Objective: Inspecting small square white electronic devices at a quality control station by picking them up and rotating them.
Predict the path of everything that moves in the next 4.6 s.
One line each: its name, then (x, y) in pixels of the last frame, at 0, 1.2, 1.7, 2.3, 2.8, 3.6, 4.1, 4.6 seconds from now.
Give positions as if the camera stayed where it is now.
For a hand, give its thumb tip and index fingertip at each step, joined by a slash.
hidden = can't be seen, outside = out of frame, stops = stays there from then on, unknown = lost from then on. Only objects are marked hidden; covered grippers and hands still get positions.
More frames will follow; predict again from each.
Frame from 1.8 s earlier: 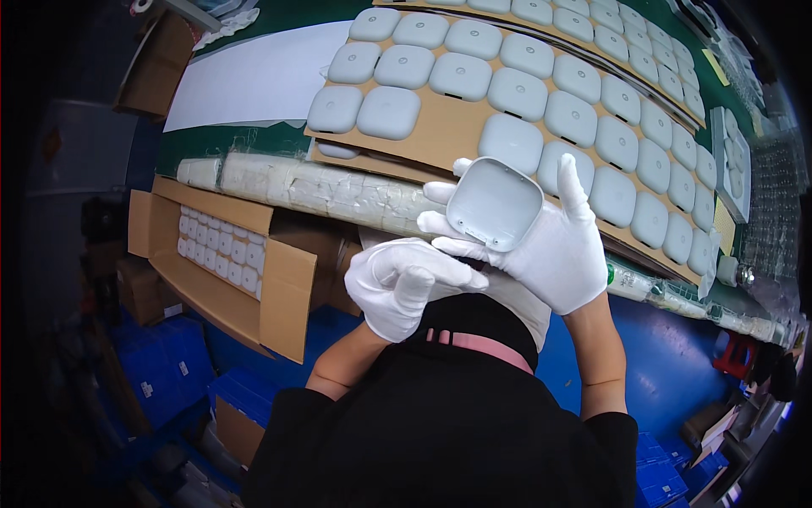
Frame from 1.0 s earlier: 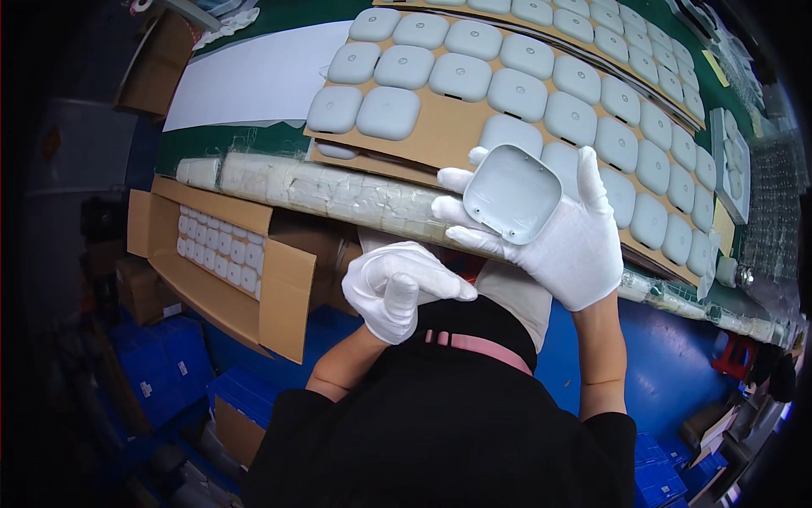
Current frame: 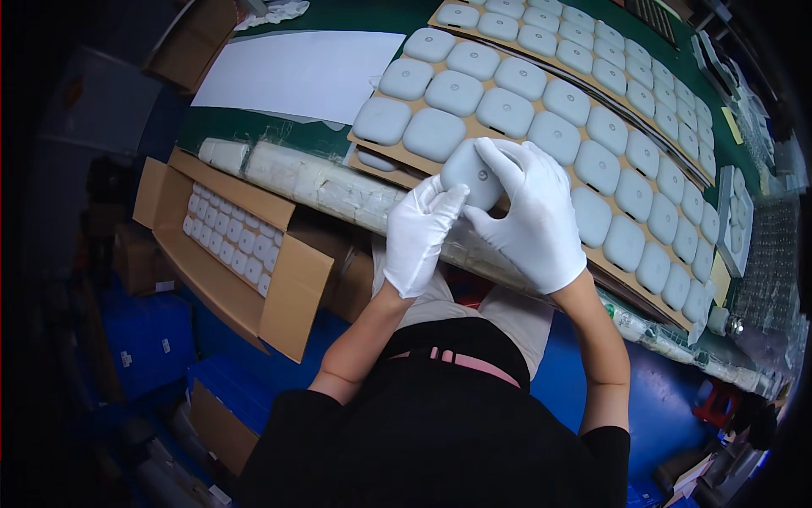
white square device shell: (473, 175) hidden hidden (490, 154) stops
white square device shell: (434, 133) (424, 152) (413, 180) (432, 202) (482, 210) (491, 217) (537, 217) (524, 205)
left hand: (457, 193)/(461, 178) (384, 173)/(401, 177) (391, 192)/(393, 182) (395, 219)/(419, 194) (436, 215)/(463, 214) (460, 219)/(479, 213) (507, 269)/(507, 236) (399, 239)/(457, 230)
right hand: (483, 204)/(486, 145) (433, 151)/(426, 123) (435, 187)/(412, 131) (474, 243)/(464, 152) (510, 225)/(501, 153) (478, 273)/(488, 186) (496, 266)/(526, 166) (594, 166)/(504, 154)

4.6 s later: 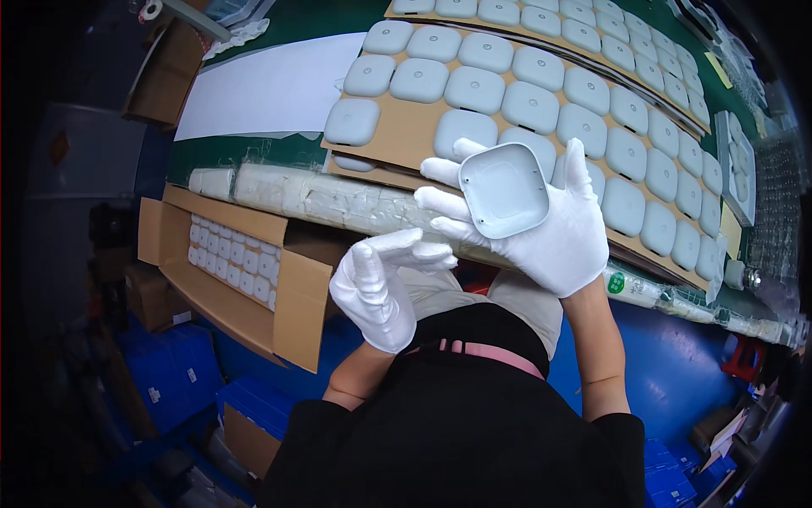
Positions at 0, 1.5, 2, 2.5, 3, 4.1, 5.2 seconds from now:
white square device shell: (504, 190) (407, 130) (410, 120) stops
white square device shell: (351, 122) (344, 124) (339, 140) (409, 185) (442, 203) (459, 202) (432, 215)
left hand: (353, 251)/(418, 231) (344, 143)/(301, 122) (323, 170)/(285, 135) (370, 220)/(325, 164) (406, 238)/(370, 186) (393, 210)/(410, 177) (317, 232)/(381, 217)
right hand: (568, 139)/(464, 142) (381, 152)/(377, 110) (355, 166)/(355, 111) (392, 192)/(389, 145) (411, 192)/(408, 150) (470, 184)/(453, 162) (477, 176)/(385, 158)

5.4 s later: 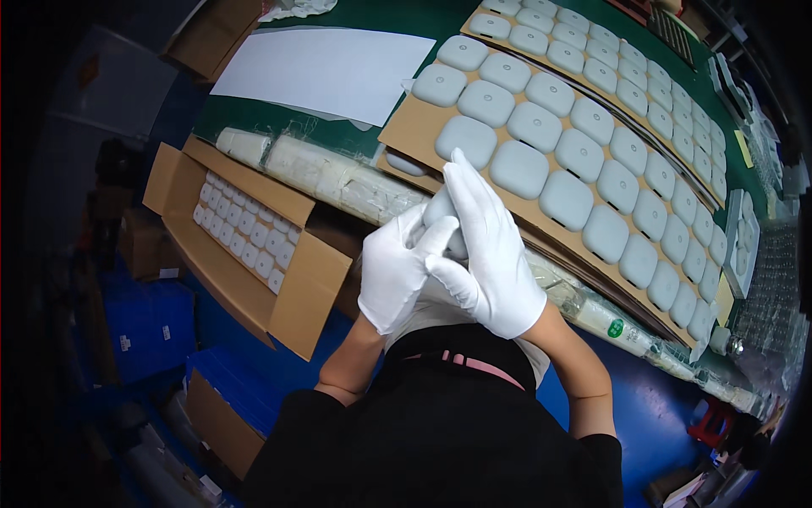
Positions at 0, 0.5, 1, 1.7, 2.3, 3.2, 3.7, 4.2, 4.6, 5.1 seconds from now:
white square device shell: (519, 169) (519, 169) (519, 169) (519, 169) (519, 169) (519, 169) (537, 156) (518, 171) (517, 174) (542, 100)
white square device shell: (466, 142) (466, 142) (466, 142) (466, 142) (466, 142) (466, 142) (485, 127) (463, 139) (461, 146) (482, 73)
white square device shell: (447, 222) (396, 120) (406, 108) (447, 102) (447, 102) (447, 102) (448, 103) (405, 112) (404, 124) (424, 52)
cardboard sheet of white shells: (618, 188) (618, 188) (618, 188) (618, 188) (618, 188) (618, 188) (634, 183) (619, 192) (618, 190) (647, 123)
left hand: (435, 213)/(442, 201) (355, 131)/(352, 119) (394, 113)/(390, 94) (450, 77)/(442, 80) (465, 96)/(466, 90) (457, 79)/(453, 77) (454, 84)/(458, 80) (412, 52)/(420, 72) (443, 74)/(436, 86) outside/(464, 15)
right hand: (430, 260)/(455, 168) (393, 140)/(401, 90) (415, 122)/(431, 95) (746, 292)/(736, 293) (749, 294)/(737, 296) (745, 286)/(735, 290) (749, 295)/(738, 283) (731, 297)/(722, 290) (732, 290)/(725, 282) (771, 235)/(762, 228)

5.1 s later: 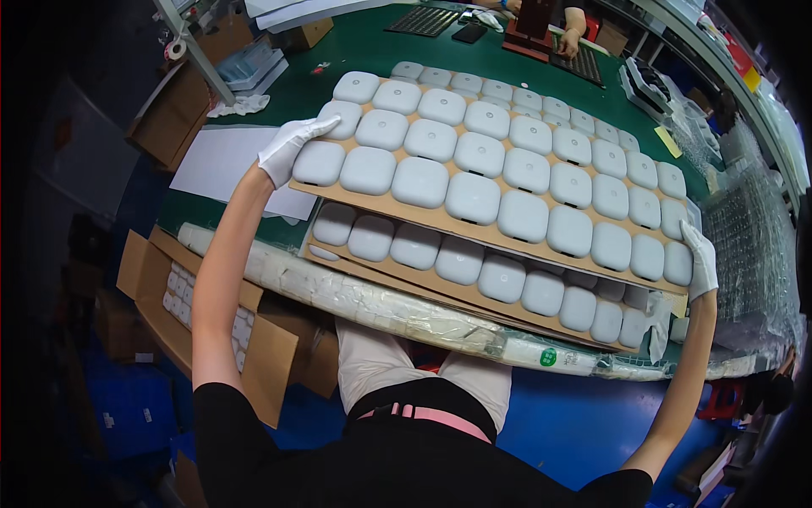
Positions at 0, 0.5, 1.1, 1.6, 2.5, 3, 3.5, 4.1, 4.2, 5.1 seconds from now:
white square device shell: (420, 182) (453, 99) (455, 107) (450, 109) (454, 102) stops
white square device shell: (368, 170) (415, 88) (421, 99) stops
white square device shell: (318, 163) (377, 80) (386, 91) stops
cardboard sheet of white shells: (527, 171) (529, 99) (528, 106) stops
white square device shell: (633, 328) (633, 328) (633, 328) (633, 328) (633, 328) (633, 328) (638, 324) (562, 352) (542, 350) (515, 341)
left hand: (335, 121)/(334, 132) (403, 47)/(393, 59) (416, 58)/(400, 68) (420, 65)/(398, 71) (330, 124)/(336, 106) (460, 305)/(472, 288) (522, 325)/(527, 316) (564, 370)/(571, 341) (549, 370)/(553, 340) (516, 344)/(517, 324)
right hand: (685, 227)/(676, 223) (657, 134)/(651, 137) (645, 138)/(639, 140) (638, 143)/(643, 160) (670, 253)/(674, 236) (625, 333)/(645, 306) (640, 336)/(654, 313) (571, 352)/(594, 333) (550, 354)/(579, 333) (512, 352)/(572, 319)

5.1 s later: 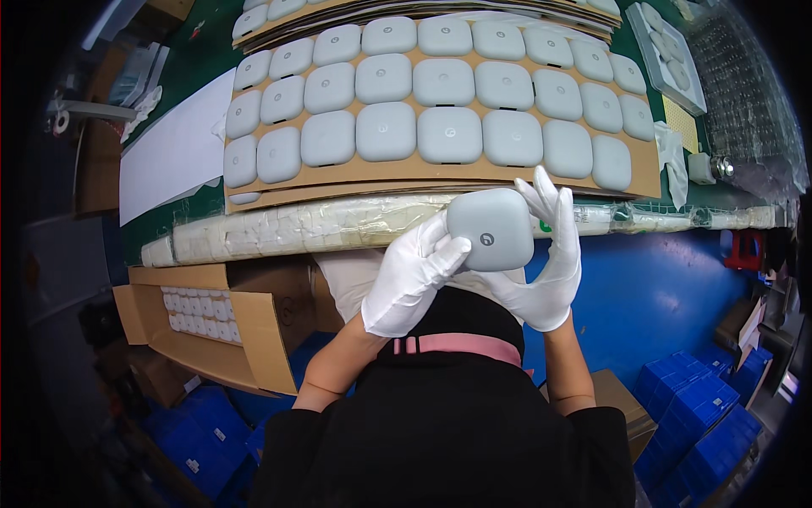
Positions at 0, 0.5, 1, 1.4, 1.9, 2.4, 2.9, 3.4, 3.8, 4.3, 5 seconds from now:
white square device shell: (490, 230) (493, 238) (504, 247) (507, 250) (539, 206) (667, 190) (651, 165) (646, 158) stops
white square device shell: (610, 164) (610, 164) (610, 164) (610, 164) (610, 164) (610, 164) (610, 164) (610, 164) (610, 164) (626, 183) (540, 234)
left hand: (469, 246)/(471, 209) (474, 255)/(472, 216) (481, 246)/(502, 224) (471, 243)/(491, 223) (450, 212)/(524, 236) (473, 216)/(527, 250) (527, 218)/(559, 240) (548, 205)/(574, 226) (556, 208)/(577, 226) (561, 209)/(574, 217) (545, 245)/(542, 205)
right hand: (472, 258)/(549, 181) (527, 280)/(566, 167) (519, 326)/(565, 174) (484, 314)/(502, 200) (610, 196)/(530, 162) (710, 210)/(669, 147) (659, 191)/(675, 140) (668, 178)/(686, 138) (648, 178)/(665, 131) (647, 193)/(654, 162) (572, 230)/(622, 177)

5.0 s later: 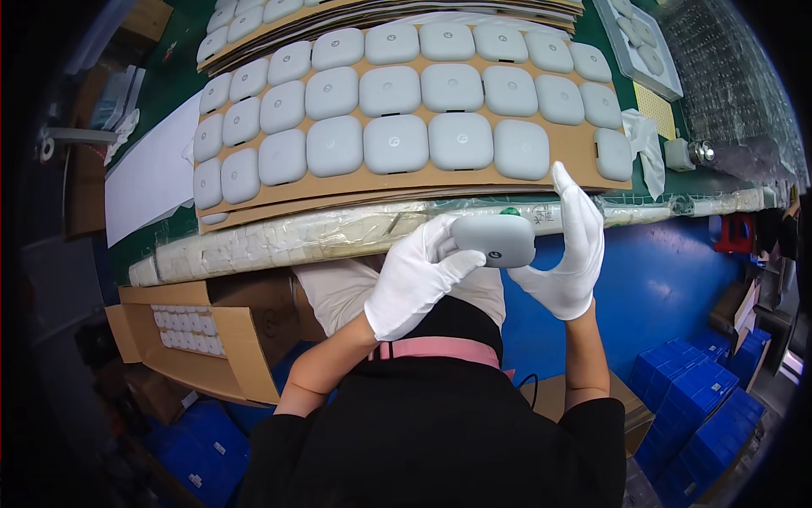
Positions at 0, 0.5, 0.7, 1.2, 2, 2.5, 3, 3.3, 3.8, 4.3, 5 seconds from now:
white square device shell: (494, 241) (491, 246) (494, 249) (495, 251) (533, 207) (530, 207) (482, 245) (591, 160) (581, 149) (576, 148) (565, 146)
white square device shell: (521, 150) (521, 150) (521, 150) (521, 150) (521, 150) (521, 150) (521, 150) (521, 150) (521, 150) (521, 150) (522, 207)
left hand: (475, 259)/(475, 216) (460, 248)/(489, 231) (455, 240)/(490, 233) (463, 249)/(474, 233) (438, 234)/(484, 240) (437, 238)/(480, 254) (485, 251)/(489, 251) (481, 237)/(509, 219) (482, 231)/(511, 219) (481, 225)/(504, 214) (507, 228)/(508, 208)
right hand: (511, 240)/(549, 182) (492, 270)/(538, 184) (490, 277)/(541, 182) (479, 299)/(503, 194) (592, 185)/(505, 163) (595, 186)/(508, 165) (485, 278)/(479, 206) (585, 192)/(600, 124) (589, 181)/(596, 121) (538, 180)/(539, 112) (523, 234)/(536, 166)

